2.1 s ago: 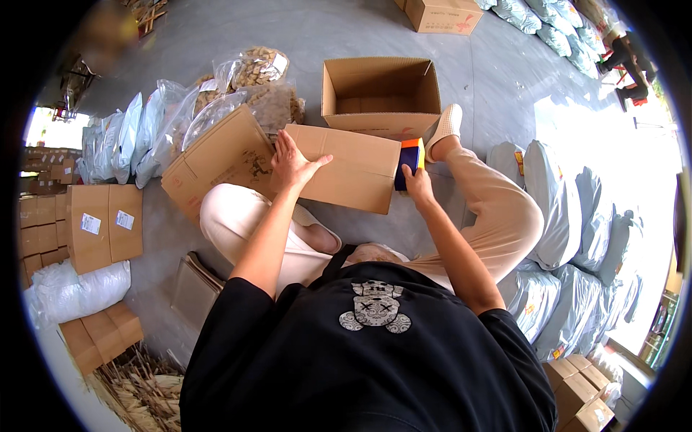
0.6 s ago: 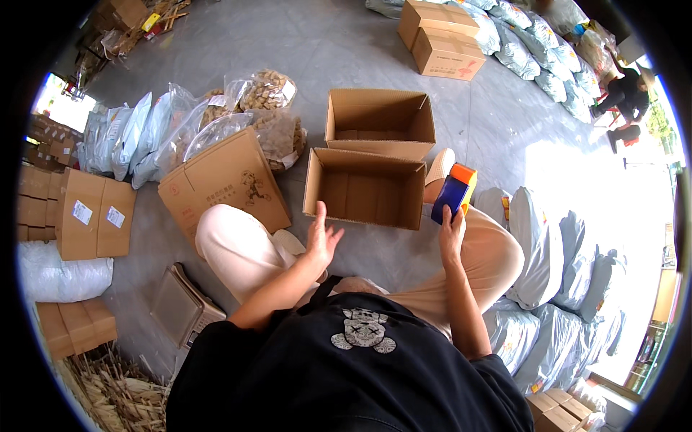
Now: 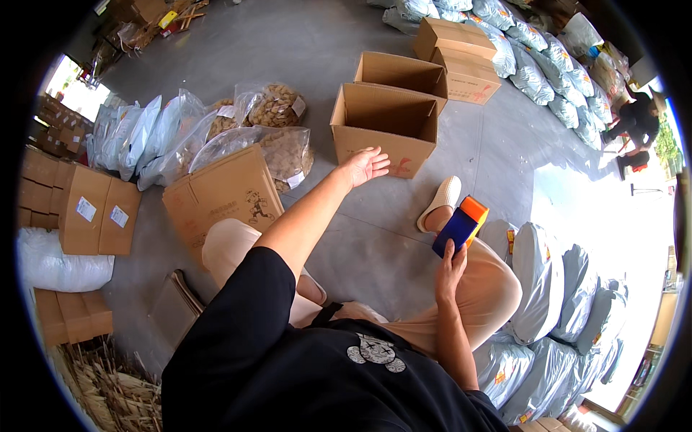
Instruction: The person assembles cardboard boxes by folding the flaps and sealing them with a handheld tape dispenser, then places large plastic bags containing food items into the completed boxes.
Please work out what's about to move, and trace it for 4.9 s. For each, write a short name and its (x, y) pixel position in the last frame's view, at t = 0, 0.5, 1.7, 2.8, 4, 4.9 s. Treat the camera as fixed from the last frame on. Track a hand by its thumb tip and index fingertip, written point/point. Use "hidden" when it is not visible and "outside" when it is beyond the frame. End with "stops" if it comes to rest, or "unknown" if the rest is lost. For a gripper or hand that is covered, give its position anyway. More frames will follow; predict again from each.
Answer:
blue and orange tape dispenser: (461, 227) (447, 224) (436, 224) (391, 262) (385, 292) (437, 222)
brown cardboard box: (222, 194) (225, 203) (219, 231) (352, 249) (366, 268) (373, 266)
left hand: (380, 148)/(377, 148) (225, 166)/(221, 158) (275, 219)/(272, 213) (344, 166)/(333, 153) (311, 238)/(340, 208) (335, 277)/(336, 250)
right hand: (453, 241)/(452, 238) (441, 238)/(441, 234) (431, 240)/(427, 225) (365, 292)/(390, 274) (379, 298)/(385, 281) (408, 234)/(412, 225)

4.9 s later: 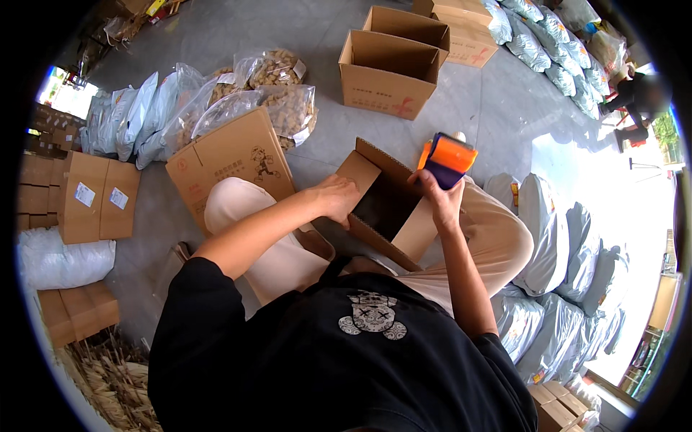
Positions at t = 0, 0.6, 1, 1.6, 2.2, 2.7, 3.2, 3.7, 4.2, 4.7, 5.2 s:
blue and orange tape dispenser: (447, 161) (426, 189) (424, 187) (398, 181) (381, 203) (382, 201) (379, 199) (388, 210) (385, 214) (383, 209) (421, 247)
brown cardboard box: (387, 205) (388, 208) (389, 209) (381, 210) (380, 213) (377, 213) (377, 213) (377, 213) (381, 218) (381, 213) (382, 211)
left hand: (346, 227)/(345, 200) (368, 220)/(339, 171) (365, 192)/(335, 164) (353, 179)/(347, 166) (355, 181)/(347, 166) (360, 174)/(366, 180) (356, 173)/(360, 177) (321, 149)/(316, 154) (349, 184)/(343, 188) (355, 163)/(357, 180) (363, 169)/(353, 180)
right hand: (420, 173)/(422, 165) (418, 190)/(413, 187) (416, 190)/(411, 190) (396, 185)/(391, 193) (385, 208)/(388, 216) (387, 208)/(389, 215) (384, 206)/(385, 212) (393, 220)/(396, 222) (391, 224)/(397, 226) (390, 218)/(395, 221) (430, 258)/(433, 257)

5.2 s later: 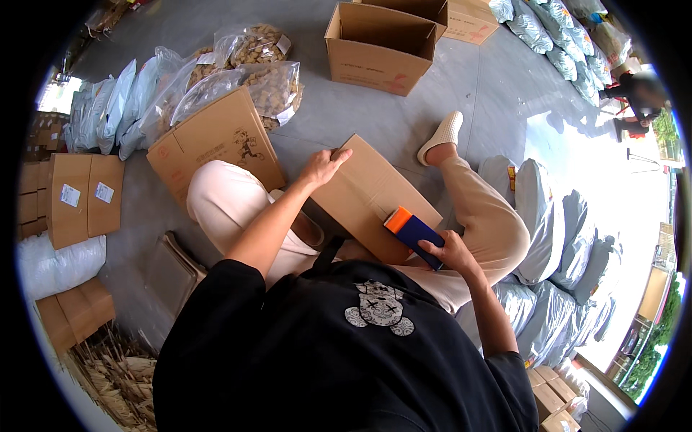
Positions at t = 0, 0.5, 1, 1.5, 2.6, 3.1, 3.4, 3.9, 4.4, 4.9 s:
blue and orange tape dispenser: (414, 234) (377, 186) (353, 169) (416, 204) (458, 137) (491, 127) (528, 132) (509, 131) (510, 127) (479, 104)
brown cardboard box: (373, 198) (333, 162) (315, 152) hidden (357, 121) (380, 92) (357, 87) (381, 68) (368, 28) (368, 28)
left hand: (353, 152)/(343, 161) (322, 125)/(304, 105) (320, 134)/(301, 110) unknown
right hand: (423, 247)/(426, 245) (387, 191)/(395, 174) (366, 179)/(370, 177) (407, 205)/(421, 209) (447, 148)/(447, 146) (486, 147)/(483, 138) (516, 152)/(515, 143) (499, 152)/(497, 146) (504, 144)/(501, 138) (476, 118)/(472, 115)

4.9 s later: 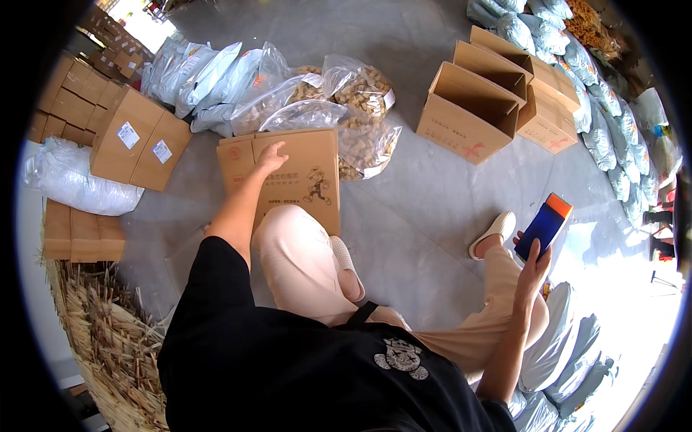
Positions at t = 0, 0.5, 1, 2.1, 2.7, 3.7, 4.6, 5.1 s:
blue and orange tape dispenser: (544, 227) (536, 225) (542, 227) (451, 276) (475, 285) (513, 277) (428, 268) (456, 272)
brown cardboard box: (283, 178) (282, 174) (284, 187) (432, 243) (439, 243) (425, 257) (423, 277) (430, 280)
left hand: (285, 158)/(280, 144) (303, 157)/(304, 133) (325, 174)/(327, 162) (429, 181)/(425, 176) (424, 188)/(417, 169) (366, 198)/(390, 173) (383, 251)/(410, 222) (381, 274)/(394, 260)
right hand: (538, 240)/(534, 234) (529, 237)/(530, 232) (531, 240)/(535, 233) (411, 300)/(445, 292) (439, 302)/(466, 299) (490, 285)/(504, 292) (417, 279)/(432, 265) (438, 285)/(443, 271)

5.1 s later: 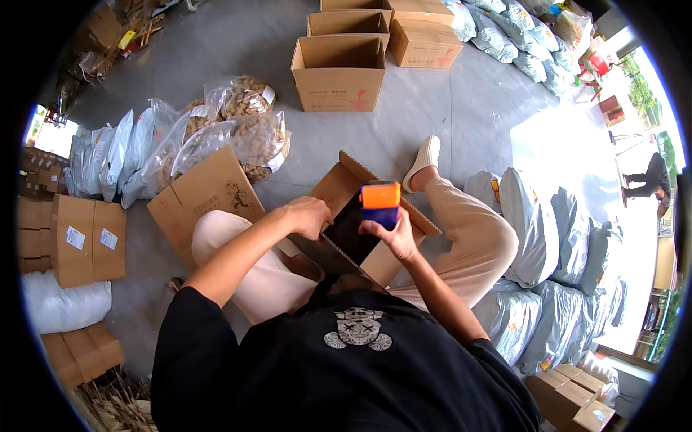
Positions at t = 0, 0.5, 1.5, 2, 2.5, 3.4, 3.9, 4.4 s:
blue and orange tape dispenser: (379, 204) (415, 186) (369, 198) (366, 217) (366, 217) (368, 223) (367, 230) (385, 242)
left hand: (320, 242)/(326, 224) (338, 226)/(308, 174) (339, 193)/(327, 198) (335, 189)/(330, 191) (339, 188)/(345, 195) (305, 174)/(303, 178) (328, 206)/(320, 205) (334, 190)/(327, 208)
right hand: (366, 223)/(369, 210) (408, 188)/(401, 187) (376, 204)/(368, 211) (375, 217)/(376, 227) (374, 218)/(374, 225) (375, 226)/(379, 233) (376, 237)/(382, 239) (394, 249)/(398, 248)

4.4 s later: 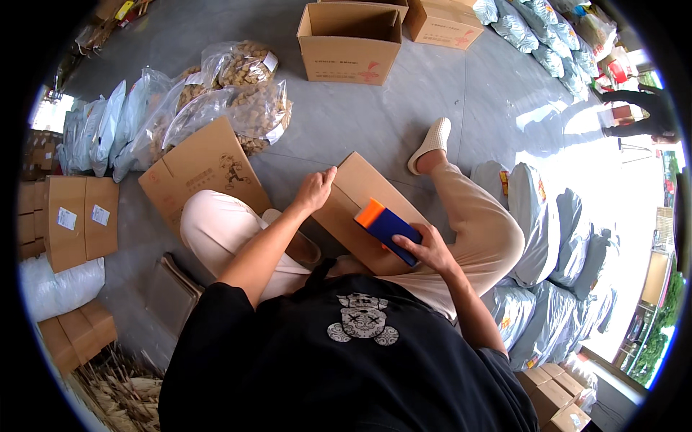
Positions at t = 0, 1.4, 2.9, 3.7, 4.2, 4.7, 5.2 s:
blue and orange tape dispenser: (387, 229) (341, 184) (358, 222) (448, 114) (434, 131) (397, 186) (382, 178)
brown cardboard box: (368, 213) (306, 170) (303, 167) (344, 76) (374, 101) stops
left hand: (336, 168)/(327, 186) (313, 158)/(276, 125) (311, 172)/(275, 124) (290, 126)/(249, 93) (206, 161)/(183, 148) (218, 149)/(204, 125) (220, 169)/(221, 161)
right hand: (397, 239)/(400, 236) (348, 186)/(343, 181) (352, 217)/(360, 227) (431, 132)/(434, 129) (422, 142)/(427, 143) (390, 207)/(390, 195) (375, 201)/(379, 189)

